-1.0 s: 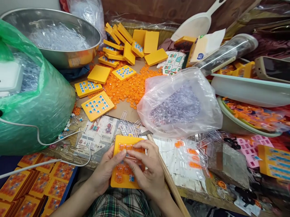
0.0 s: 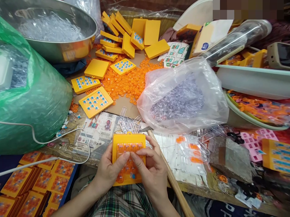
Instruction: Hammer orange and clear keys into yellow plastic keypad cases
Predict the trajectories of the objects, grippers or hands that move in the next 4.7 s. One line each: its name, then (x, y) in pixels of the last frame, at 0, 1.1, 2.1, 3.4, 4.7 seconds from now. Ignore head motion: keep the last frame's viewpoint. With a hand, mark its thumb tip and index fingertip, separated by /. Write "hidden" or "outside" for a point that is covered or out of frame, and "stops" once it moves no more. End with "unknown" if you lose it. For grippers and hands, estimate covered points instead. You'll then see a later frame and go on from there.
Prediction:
yellow keypad case with orange keys: (129, 159) (118, 149) (110, 143) (119, 141) (86, 138)
yellow keypad case with blue dots: (96, 102) (96, 102) (96, 102) (96, 102) (127, 129)
wooden-handled hammer: (169, 172) (164, 165) hidden (167, 170) hidden
left hand: (127, 151)/(125, 145) (115, 146)/(114, 136) (109, 148)/(106, 133) (124, 155)/(114, 140) (129, 142)/(118, 110)
right hand: (134, 153)/(136, 155) (166, 142)/(168, 133) (135, 137)/(130, 136) (128, 158)/(131, 157) (134, 126)/(128, 119)

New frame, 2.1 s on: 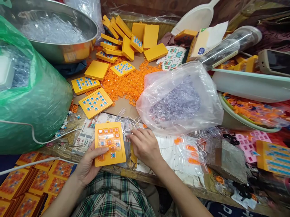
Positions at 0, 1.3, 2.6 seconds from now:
yellow keypad case with orange keys: (110, 143) (118, 142) (86, 138)
yellow keypad case with blue dots: (95, 102) (95, 102) (127, 130)
left hand: (108, 148)/(105, 134) (123, 155)/(114, 140) (128, 143)/(117, 111)
right hand: (134, 138)/(130, 137) (127, 159)/(130, 158) (133, 127)/(128, 120)

